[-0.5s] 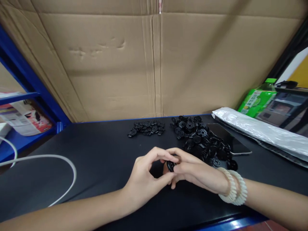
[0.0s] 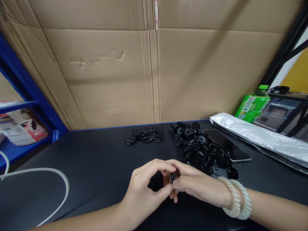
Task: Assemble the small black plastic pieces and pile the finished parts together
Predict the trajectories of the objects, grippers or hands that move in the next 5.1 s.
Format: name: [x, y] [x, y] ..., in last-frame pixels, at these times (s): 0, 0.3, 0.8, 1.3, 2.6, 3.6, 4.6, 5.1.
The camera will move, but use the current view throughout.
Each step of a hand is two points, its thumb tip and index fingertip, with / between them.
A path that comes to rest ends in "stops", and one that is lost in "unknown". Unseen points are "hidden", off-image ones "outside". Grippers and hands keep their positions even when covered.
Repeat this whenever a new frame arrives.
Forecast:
small black plastic clip: hidden hidden hidden hidden hidden [173, 177] [174, 175] [189, 157]
left hand: [171, 181]/[175, 174] [176, 186]/[182, 179] [178, 185]/[184, 181] [168, 174]/[175, 170] [165, 166]/[167, 149] [171, 182]/[180, 174] [167, 175]/[176, 170] [164, 172]/[173, 165]
right hand: [172, 188]/[163, 175] [175, 191]/[166, 179] [175, 190]/[161, 174] [177, 184]/[162, 167] [175, 205]/[158, 203] [176, 185]/[163, 172] [172, 183]/[162, 169] [194, 157]/[178, 143]

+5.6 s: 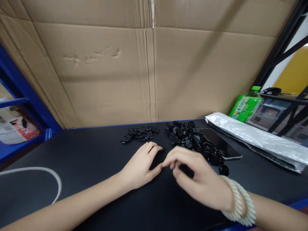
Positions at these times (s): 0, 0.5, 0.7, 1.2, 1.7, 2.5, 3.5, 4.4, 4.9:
small black plastic clip: [157, 147] [155, 155] [160, 161] [160, 164] [165, 170] [166, 181] hidden hidden hidden
left hand: [161, 164]/[164, 151] [157, 157]/[159, 153] [162, 164]/[163, 157] [165, 170]/[165, 161] [169, 178]/[171, 167] [176, 188]/[178, 183] [162, 171]/[170, 167] [153, 157]/[158, 149] [144, 147]/[148, 145]
right hand: [178, 169]/[164, 167] [168, 183]/[162, 159] [165, 182]/[158, 157] [163, 167]/[161, 168] [167, 177]/[160, 169] [173, 189]/[158, 169] [197, 130]/[185, 125] [176, 192]/[150, 182] [167, 177]/[158, 144]

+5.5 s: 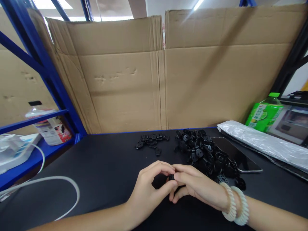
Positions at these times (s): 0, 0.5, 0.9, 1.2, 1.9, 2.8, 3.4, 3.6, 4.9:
small black plastic clip: [171, 177] [173, 181] [176, 183] [178, 176] hidden hidden hidden hidden hidden
small black plastic clip: [158, 152] [158, 152] [158, 152] [158, 152] hidden [174, 171] [176, 179] [175, 182] [177, 186]
left hand: [174, 181]/[175, 177] [183, 189]/[183, 183] [184, 191]/[185, 185] [172, 170]/[175, 167] [163, 164]/[166, 160] [172, 177]/[173, 177] [177, 185]/[183, 178] [178, 185]/[184, 180] [184, 192]/[187, 190]
right hand: [169, 174]/[164, 177] [177, 187]/[166, 177] [180, 188]/[168, 178] [181, 183]/[168, 165] [192, 157]/[194, 171] [174, 173]/[172, 174] [176, 186]/[176, 173] [177, 189]/[175, 173] [181, 193]/[174, 177]

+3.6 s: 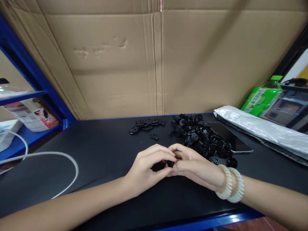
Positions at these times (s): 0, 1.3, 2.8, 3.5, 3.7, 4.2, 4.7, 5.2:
small black plastic clip: [170, 164] [171, 168] [170, 171] [174, 162] [174, 158] hidden hidden hidden
small black plastic clip: [154, 137] [154, 137] [154, 137] [154, 137] [154, 137] [154, 141] [153, 145] [156, 147]
left hand: [173, 167]/[179, 162] [179, 172]/[181, 171] [165, 163]/[168, 171] [163, 166]/[169, 179] [165, 167]/[180, 174] [159, 147]/[163, 138] [158, 149]/[159, 146] [163, 150]/[165, 147]
right hand: [172, 170]/[170, 155] [176, 174]/[169, 159] [169, 167]/[156, 152] [171, 150]/[159, 148] [170, 148]/[161, 158] [192, 124]/[192, 122] [173, 163]/[170, 167] [167, 168]/[170, 169]

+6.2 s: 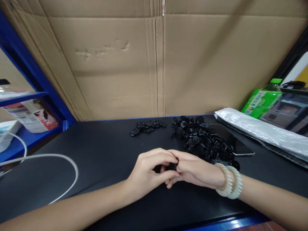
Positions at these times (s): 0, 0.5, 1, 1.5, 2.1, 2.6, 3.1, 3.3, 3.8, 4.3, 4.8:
small black plastic clip: [172, 167] [176, 171] [174, 171] [175, 160] hidden hidden hidden hidden hidden hidden hidden
small black plastic clip: [135, 133] [135, 133] [135, 133] [135, 133] [135, 133] [145, 139] [161, 150] [171, 166] [174, 170] [170, 181] [177, 169]
left hand: [179, 175]/[180, 166] [184, 176]/[185, 169] [180, 176]/[182, 169] [164, 162]/[165, 169] [162, 160]/[173, 163] [139, 135]/[140, 129] [167, 156]/[165, 146] [177, 174]/[175, 164] [179, 177]/[182, 168] [184, 187]/[185, 183] [171, 167]/[176, 166]
right hand: [176, 175]/[165, 164] [179, 176]/[172, 166] [181, 179]/[173, 168] [180, 165]/[171, 155] [200, 126]/[195, 118] [185, 157]/[186, 172] [179, 168]/[172, 157] [176, 171]/[167, 155] [178, 181]/[161, 161] [178, 184]/[159, 175] [183, 179]/[166, 165]

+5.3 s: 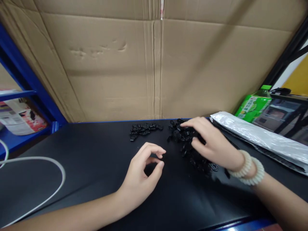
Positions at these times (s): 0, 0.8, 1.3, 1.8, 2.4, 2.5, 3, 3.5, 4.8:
small black plastic clip: [133, 137] [151, 153] [166, 166] [171, 176] [174, 181] [173, 180] hidden hidden hidden
left hand: [162, 162]/[166, 156] [155, 162]/[161, 157] [170, 174]/[170, 162] [176, 184]/[178, 172] [171, 179]/[177, 175] [167, 172]/[174, 170] [156, 160]/[158, 163] [146, 149]/[144, 138] [156, 154]/[153, 150]
right hand: [195, 141]/[180, 130] [198, 146]/[182, 150] [174, 174]/[177, 169] [176, 187]/[162, 169] [175, 185]/[164, 183] [175, 183]/[160, 178] [185, 152]/[176, 140] [191, 139]/[184, 133] [192, 207]/[187, 207]

